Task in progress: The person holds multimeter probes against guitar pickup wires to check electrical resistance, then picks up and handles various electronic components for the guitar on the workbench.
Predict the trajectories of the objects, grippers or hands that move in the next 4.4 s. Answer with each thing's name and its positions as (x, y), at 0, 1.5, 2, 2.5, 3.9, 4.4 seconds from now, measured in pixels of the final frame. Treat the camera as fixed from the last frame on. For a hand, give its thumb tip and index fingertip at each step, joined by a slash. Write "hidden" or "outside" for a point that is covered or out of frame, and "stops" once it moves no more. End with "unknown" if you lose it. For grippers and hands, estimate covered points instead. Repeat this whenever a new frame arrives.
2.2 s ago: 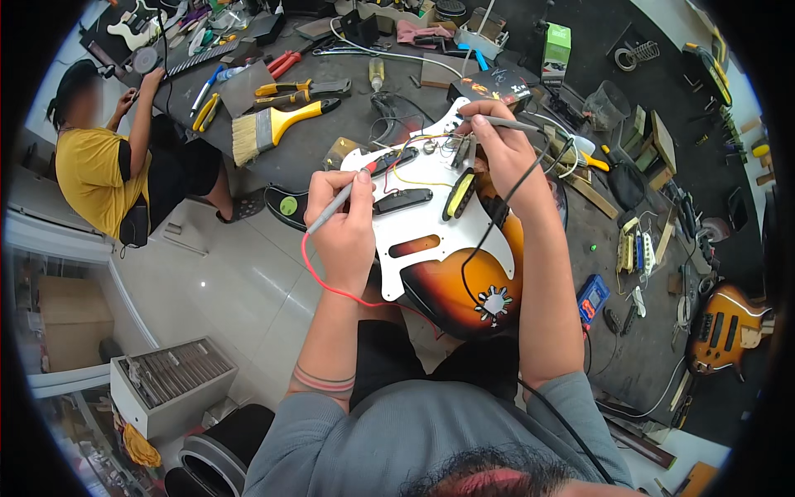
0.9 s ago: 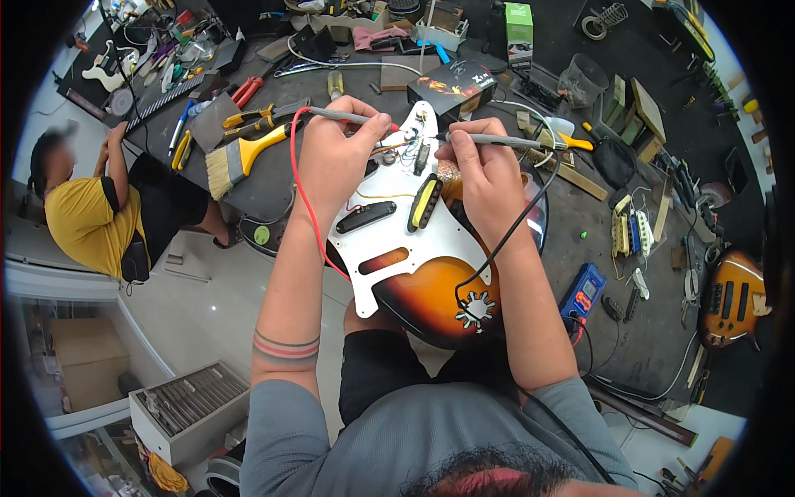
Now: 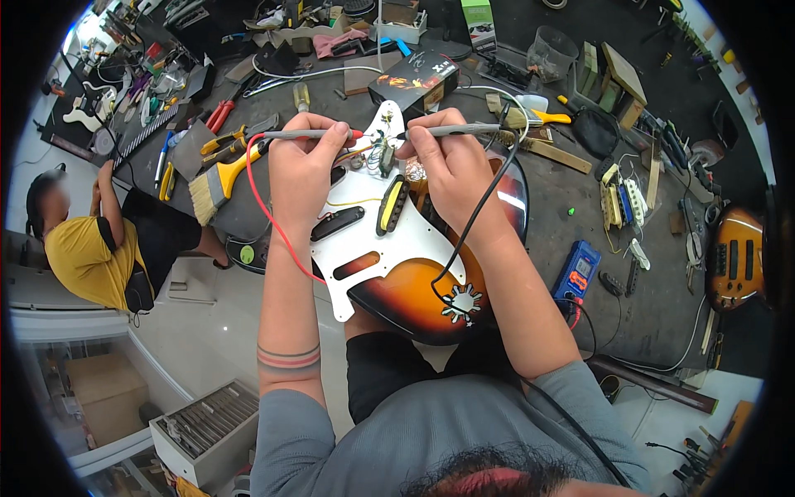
black multimeter probe: (450, 129) (448, 127) (444, 127) (438, 128) (425, 123) (445, 128)
left hand: (344, 124)/(343, 129) (338, 126)/(337, 128) (334, 127)/(332, 131) (331, 128)/(329, 131) (327, 124)/(325, 127) (334, 127)/(332, 129)
right hand: (416, 129)/(417, 135) (413, 133)/(416, 138) (410, 134)/(414, 137) (408, 137)/(410, 142) (401, 136)/(408, 132) (411, 138)/(411, 144)

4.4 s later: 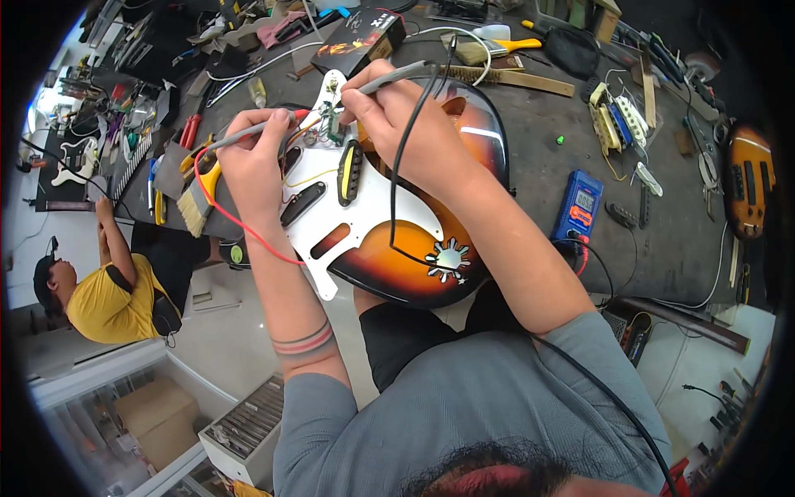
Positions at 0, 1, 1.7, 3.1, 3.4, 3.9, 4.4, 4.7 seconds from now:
black multimeter probe: (385, 80) (377, 82) (357, 86) (377, 81) (359, 83) (359, 84) (381, 83) (389, 82)

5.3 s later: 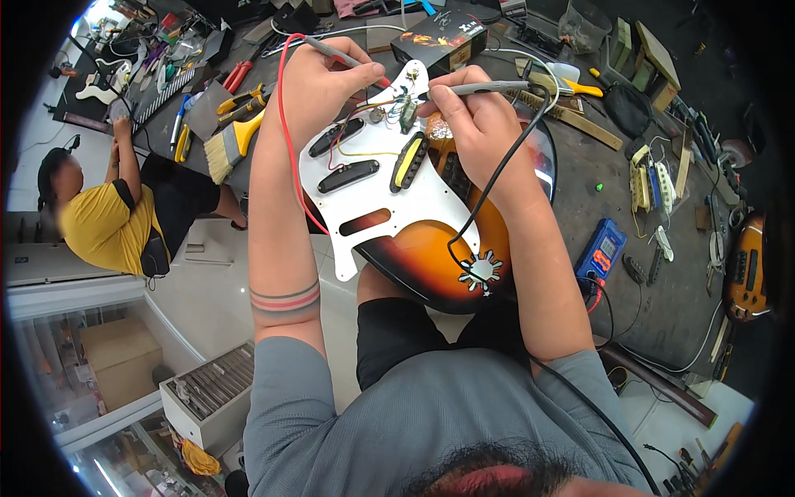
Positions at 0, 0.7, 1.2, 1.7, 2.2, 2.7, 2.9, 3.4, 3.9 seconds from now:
red multimeter probe: (345, 60) (337, 74) (334, 84) (330, 91) stops
black multimeter probe: (472, 88) (484, 83) (446, 67) (450, 73) (454, 72) (500, 70) (484, 96) (477, 107) (481, 105)
left hand: (380, 71)/(370, 74) (373, 75)/(364, 82) (367, 78)/(363, 86) (365, 83)/(363, 90) stops
right hand: (441, 87)/(438, 93) (450, 75)/(450, 75) (429, 65)/(433, 70) (428, 71)/(429, 72) (435, 66)/(433, 66) (464, 70)/(462, 71) (453, 94)/(451, 94) (443, 108)/(443, 105) (441, 113)/(441, 110)

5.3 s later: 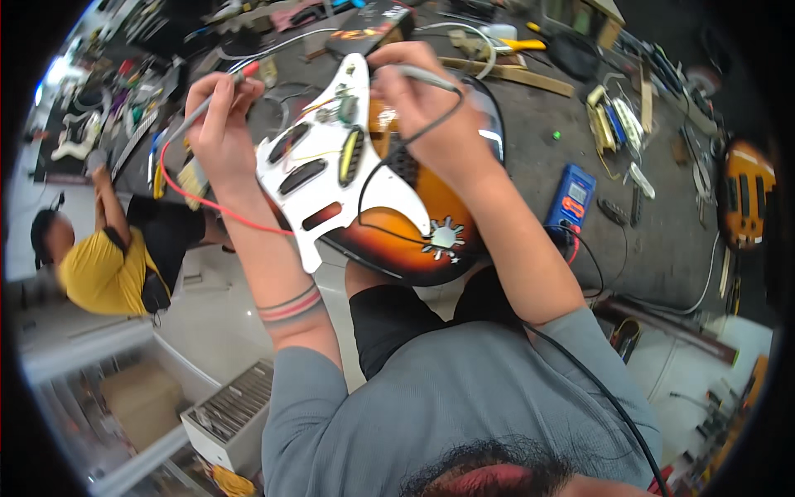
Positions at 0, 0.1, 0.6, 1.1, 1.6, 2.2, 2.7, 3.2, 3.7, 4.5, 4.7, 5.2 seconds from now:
red multimeter probe: (211, 102) (183, 117) (478, 278) (561, 273) (656, 247) (721, 223) (709, 212) (696, 203) (684, 195) stops
black multimeter probe: (422, 76) (431, 76) hidden hidden hidden hidden hidden hidden (660, 174) stops
blue multimeter: (570, 199) (570, 199) (570, 199) (570, 199) (563, 184) (736, 223) (686, 162) (673, 194) stops
left hand: (224, 86)/(231, 78) (205, 88)/(209, 78) (448, 305)/(469, 281) outside (515, 390)/(526, 389) (456, 347)/(463, 337) (477, 332)/(481, 324) (443, 296)/(434, 291) (451, 284)/(444, 278) unknown
right hand: (381, 76)/(376, 70) (399, 59)/(388, 54) (483, 259)/(446, 246) (546, 300)/(549, 286) (553, 176)/(589, 160) (726, 221)/(744, 210) (684, 171)/(696, 156) (682, 194)/(678, 153) (566, 200)/(554, 187) (572, 198)/(560, 181) (571, 192)/(557, 182) (566, 202)/(555, 189)

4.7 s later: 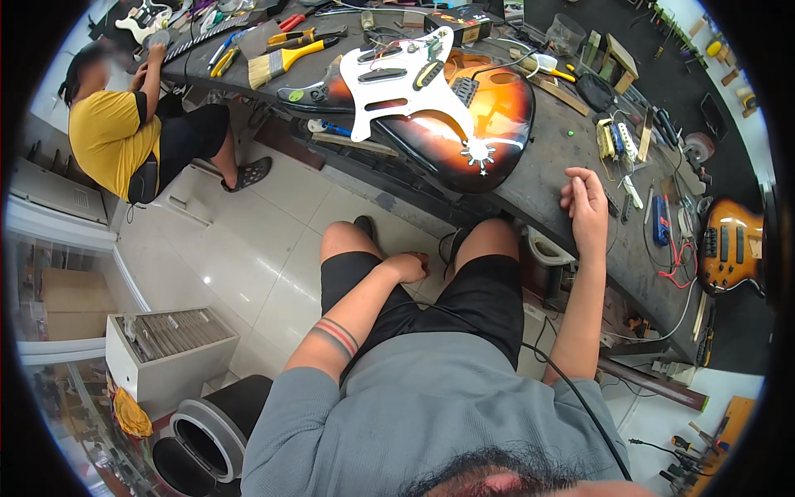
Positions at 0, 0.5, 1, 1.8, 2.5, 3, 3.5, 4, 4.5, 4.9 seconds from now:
white pickup with yellow wire: (627, 140) (627, 140) (627, 140) (619, 136) (624, 131) (624, 132) (638, 127) (637, 131) (614, 94) (608, 101)
left hand: (429, 274)/(425, 267) (425, 279)/(422, 272) (418, 294)/(419, 288) (567, 215)/(568, 209) (611, 147)/(612, 131) (604, 136)/(616, 129) (601, 137)/(616, 128) (622, 129)/(624, 118) (601, 94)/(608, 100) (593, 104)/(592, 101)
right hand: (576, 183)/(567, 173) (572, 188)/(564, 175) (569, 192)/(558, 175) (622, 143)/(622, 144) (630, 138)/(624, 137) (631, 139)/(628, 140) (645, 138)/(642, 139) (641, 137)/(639, 126) (642, 133)/(639, 133) (670, 152)/(662, 153)

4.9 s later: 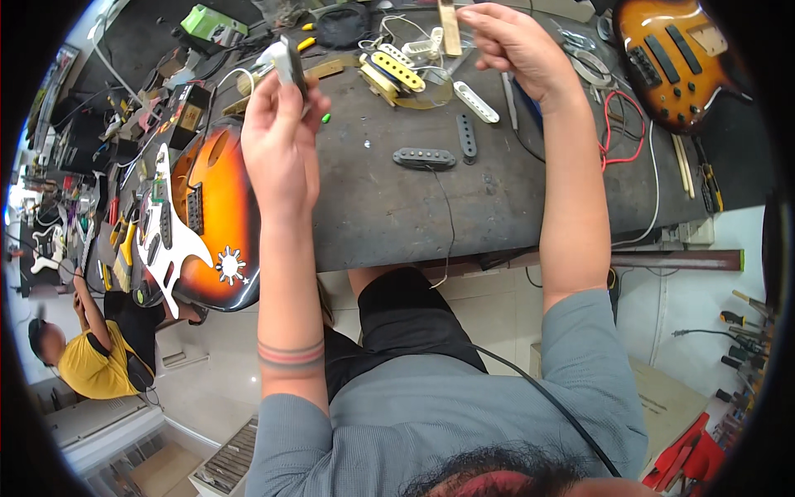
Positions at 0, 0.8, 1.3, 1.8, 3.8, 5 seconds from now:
red multimeter probe: (551, 85) (551, 77) (509, 78) (524, 84) (422, 255) (427, 229)
black multimeter probe: (509, 99) (509, 99) (509, 99) (527, 79) (372, 252) (311, 274)
white pickup with yellow wire: (288, 65) (364, 200) stops
left hand: (283, 85)/(292, 74) (357, 209)/(355, 188) (342, 210)/(343, 173) (322, 203)/(323, 179) (368, 269)/(372, 244) (302, 277)/(302, 253)
right hand: (478, 3)/(472, 14) (552, 80)/(565, 85) (519, 83)/(537, 84) (528, 102)/(545, 101) (429, 270)/(416, 252) (445, 236)/(412, 215)

